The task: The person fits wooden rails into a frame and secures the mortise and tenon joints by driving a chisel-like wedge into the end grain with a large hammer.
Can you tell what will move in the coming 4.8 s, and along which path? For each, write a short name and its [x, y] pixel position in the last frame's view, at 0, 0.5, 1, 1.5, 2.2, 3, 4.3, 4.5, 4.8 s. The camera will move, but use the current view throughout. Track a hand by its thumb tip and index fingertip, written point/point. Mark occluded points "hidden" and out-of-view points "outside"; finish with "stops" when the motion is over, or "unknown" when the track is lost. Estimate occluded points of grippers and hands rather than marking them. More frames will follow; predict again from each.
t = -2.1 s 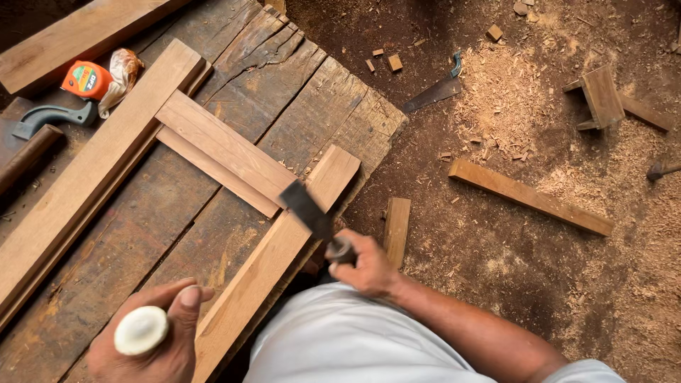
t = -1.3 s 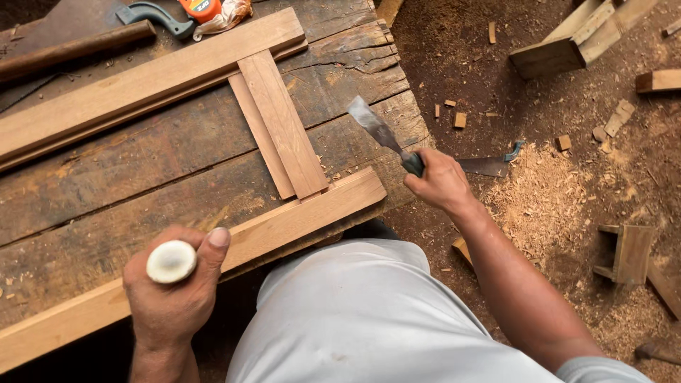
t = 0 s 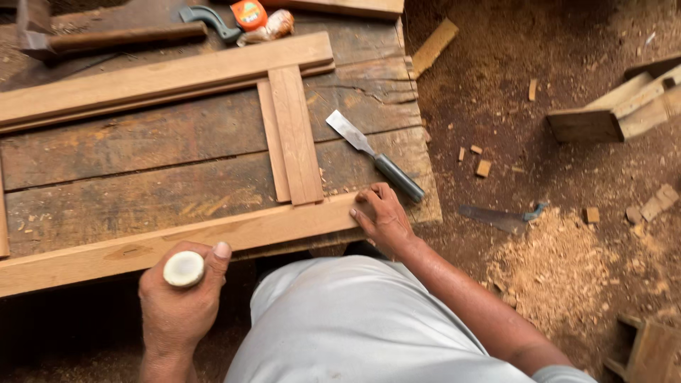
wide chisel with dark green handle: [375, 155] [375, 155] [375, 155] [375, 155] [375, 155] [398, 140] [65, 279] [54, 267] [58, 205]
narrow chisel with cream handle: [185, 268] [110, 277] [62, 287] [45, 268] [22, 156] [185, 171] [160, 150] stops
large adze-like hammer with wooden handle: [90, 40] [90, 40] [90, 40] [90, 40] [90, 40] [90, 40] [109, 56] [114, 59] [52, 90]
left hand: [223, 246]/[218, 263] [130, 246]/[138, 258] [93, 253]/[99, 271] [30, 249]/[33, 249] [8, 144]/[19, 142] [211, 171]/[226, 151] [40, 250]/[46, 246] [12, 248]/[21, 242] outside/[12, 193]
right hand: [354, 217]/[361, 201] [361, 215]/[368, 202] [186, 96]/[197, 83] [187, 28]/[181, 1] [318, 145]/[331, 129] [392, 177]/[413, 170] unknown

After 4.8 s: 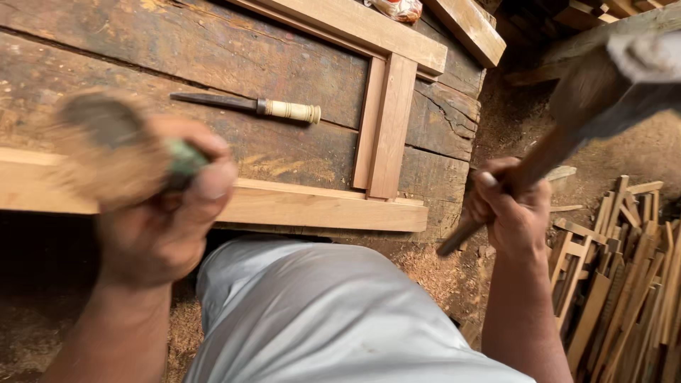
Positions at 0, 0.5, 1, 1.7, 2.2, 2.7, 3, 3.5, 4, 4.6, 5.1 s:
wide chisel with dark green handle: [176, 162] [429, 148] [473, 144] [464, 140] [462, 136] [463, 139] [468, 143] [481, 163] [492, 167] [476, 148] [478, 153]
large adze-like hammer with wooden handle: [553, 149] [596, 307] [559, 319] [554, 308] [548, 300] [533, 295] [531, 289] [523, 287] [516, 284] [517, 279] [510, 276]
left hand: [219, 178]/[210, 155] [447, 150]/[429, 152] [499, 154]/[475, 146] [491, 150]/[472, 141] [490, 145]/[471, 137] [490, 150]/[473, 142] [492, 154]/[476, 143] [495, 169]/[481, 154] [501, 173]/[491, 159] [491, 155]/[480, 144] [492, 159]/[483, 144]
right hand: [479, 170]/[479, 179] [537, 292]/[532, 301] [508, 313]/[502, 327] [499, 306]/[493, 325] [492, 301]/[489, 311] [482, 296]/[481, 316] [484, 294]/[479, 308] [485, 289]/[479, 307] [480, 287]/[477, 306] [482, 285]/[478, 299] [476, 283]/[474, 296]

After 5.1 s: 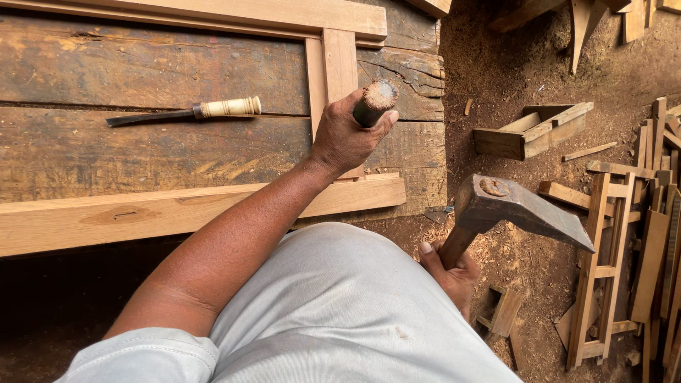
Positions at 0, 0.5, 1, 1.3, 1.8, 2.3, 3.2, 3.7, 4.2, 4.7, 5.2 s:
wide chisel with dark green handle: [367, 113] [371, 124] [363, 134] [362, 132] [365, 127] [364, 119] [338, 106] [329, 120] [334, 140] [338, 145] [316, 110]
large adze-like hammer with wooden handle: [466, 232] [461, 228] [446, 160] [451, 153] [440, 147] [441, 136] [449, 143] [457, 177] [461, 188] [435, 163] [483, 160]
left hand: [396, 116]/[387, 104] [400, 129]/[386, 115] [392, 140]/[383, 120] [389, 134]/[382, 114] [389, 133]/[384, 114] [393, 123]/[385, 115] [372, 101]/[354, 105] [365, 109]/[347, 126] [369, 130]/[356, 132] [370, 145]/[362, 141] [351, 107]/[341, 120]
right hand: [426, 246]/[427, 259] [422, 241]/[425, 260] [446, 186]/[464, 185] [454, 183]/[464, 184] [458, 176]/[463, 180] [458, 173]/[464, 177] [442, 182]/[454, 192] [438, 202]/[451, 224] [440, 207]/[453, 226] [439, 189]/[455, 188] [466, 189]/[485, 207]

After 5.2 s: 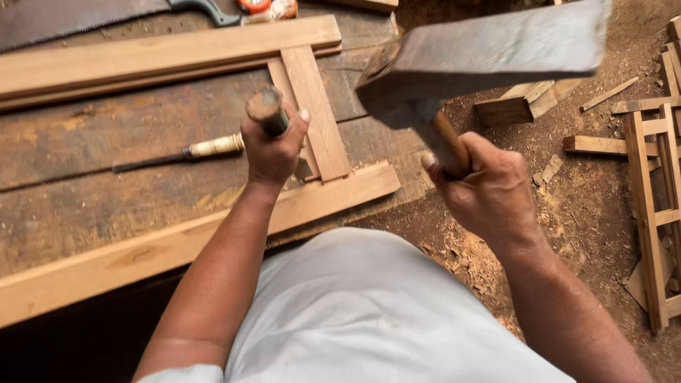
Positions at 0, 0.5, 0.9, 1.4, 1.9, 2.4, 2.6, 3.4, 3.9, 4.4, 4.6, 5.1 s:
wide chisel with dark green handle: [279, 128] [285, 136] [306, 149] [309, 142] [311, 135] [270, 111] [284, 126] [261, 129] [276, 141] [287, 141] [276, 133] [377, 222]
large adze-like hammer with wooden handle: [431, 128] [427, 143] [410, 154] [388, 161] [372, 132] [405, 109] [409, 115] [414, 140] [417, 143] [381, 161] [423, 155] [450, 223]
left hand: [309, 116]/[303, 130] [314, 122]/[308, 133] [334, 142]/[321, 136] [336, 140]/[329, 132] [334, 130]/[322, 127] [299, 96]/[293, 119] [310, 112]/[302, 131] [284, 110]/[280, 122] [302, 125]/[297, 137] [321, 142]/[319, 145] [309, 129]/[302, 137] [400, 241]/[403, 222]
right hand: [424, 159]/[447, 171] [413, 170]/[434, 184] [403, 176]/[420, 182] [397, 169]/[408, 171] [398, 154]/[404, 155] [398, 149]/[420, 158] [397, 153]/[417, 165] [408, 167]/[426, 178] [403, 174]/[424, 188] [388, 172]/[403, 177] [412, 177]/[427, 187] [427, 226]/[433, 217]

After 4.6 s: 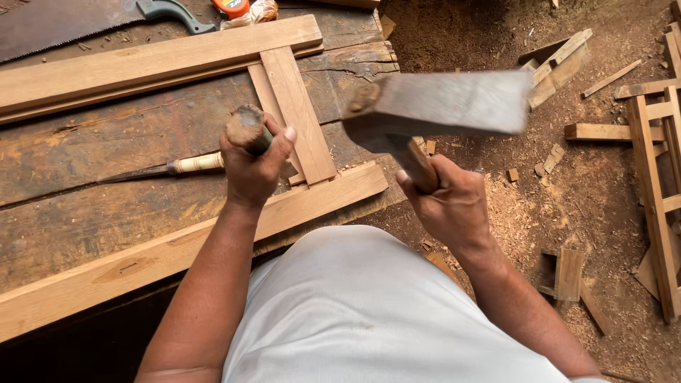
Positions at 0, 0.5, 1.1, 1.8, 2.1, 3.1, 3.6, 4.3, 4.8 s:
wide chisel with dark green handle: [261, 141] [367, 224] [380, 210] [369, 199] [352, 193] [284, 199] [276, 177] [273, 185] [269, 187]
large adze-like hammer with wooden handle: [410, 154] [446, 220] [468, 285] [460, 269] [458, 260] [426, 201] [435, 206] [424, 203] [425, 213]
left hand: [294, 136]/[288, 144] [392, 242]/[394, 223] [386, 244]/[401, 229] [392, 221]/[395, 208] [371, 193]/[369, 181] [304, 188]/[287, 190] [310, 171]/[273, 180] [319, 159]/[282, 158] [322, 156]/[285, 155]
right hand: [400, 177]/[416, 186] [423, 225]/[428, 216] [433, 284]/[433, 296] [425, 273]/[425, 289] [427, 261]/[432, 280] [428, 212]/[434, 215] [414, 223]/[418, 211] [404, 221]/[405, 205] [413, 225]/[412, 206]

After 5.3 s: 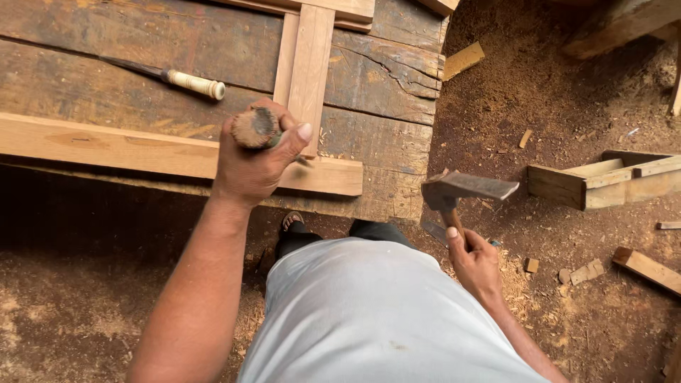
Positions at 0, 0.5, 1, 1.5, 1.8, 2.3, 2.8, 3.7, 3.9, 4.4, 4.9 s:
wide chisel with dark green handle: [268, 134] [287, 134] [279, 150] [287, 207] [286, 206] [287, 209] [281, 206] [266, 173] [274, 168] [255, 117] [251, 49]
large adze-like hammer with wooden handle: [451, 216] [454, 221] [448, 225] [440, 230] [438, 232] [447, 265] [388, 279] [354, 198] [370, 217] [428, 215] [393, 221]
left hand: [309, 126]/[294, 135] [335, 131]/[316, 139] [322, 148]/[307, 146] [324, 227]/[304, 224] [324, 224]/[304, 225] [327, 222]/[305, 222] [322, 214]/[302, 206] [312, 166]/[310, 161] [314, 162]/[312, 157] [293, 113]/[282, 113] [263, 65]/[251, 43]
right hand: [452, 233]/[447, 241] [451, 240]/[444, 247] [443, 245]/[441, 247] [436, 250]/[437, 254] [433, 252]/[436, 255] [417, 268]/[432, 254] [372, 273]/[384, 249] [330, 224]/[379, 228] [313, 242]/[347, 219] [416, 235]/[420, 255] [378, 231]/[375, 254]

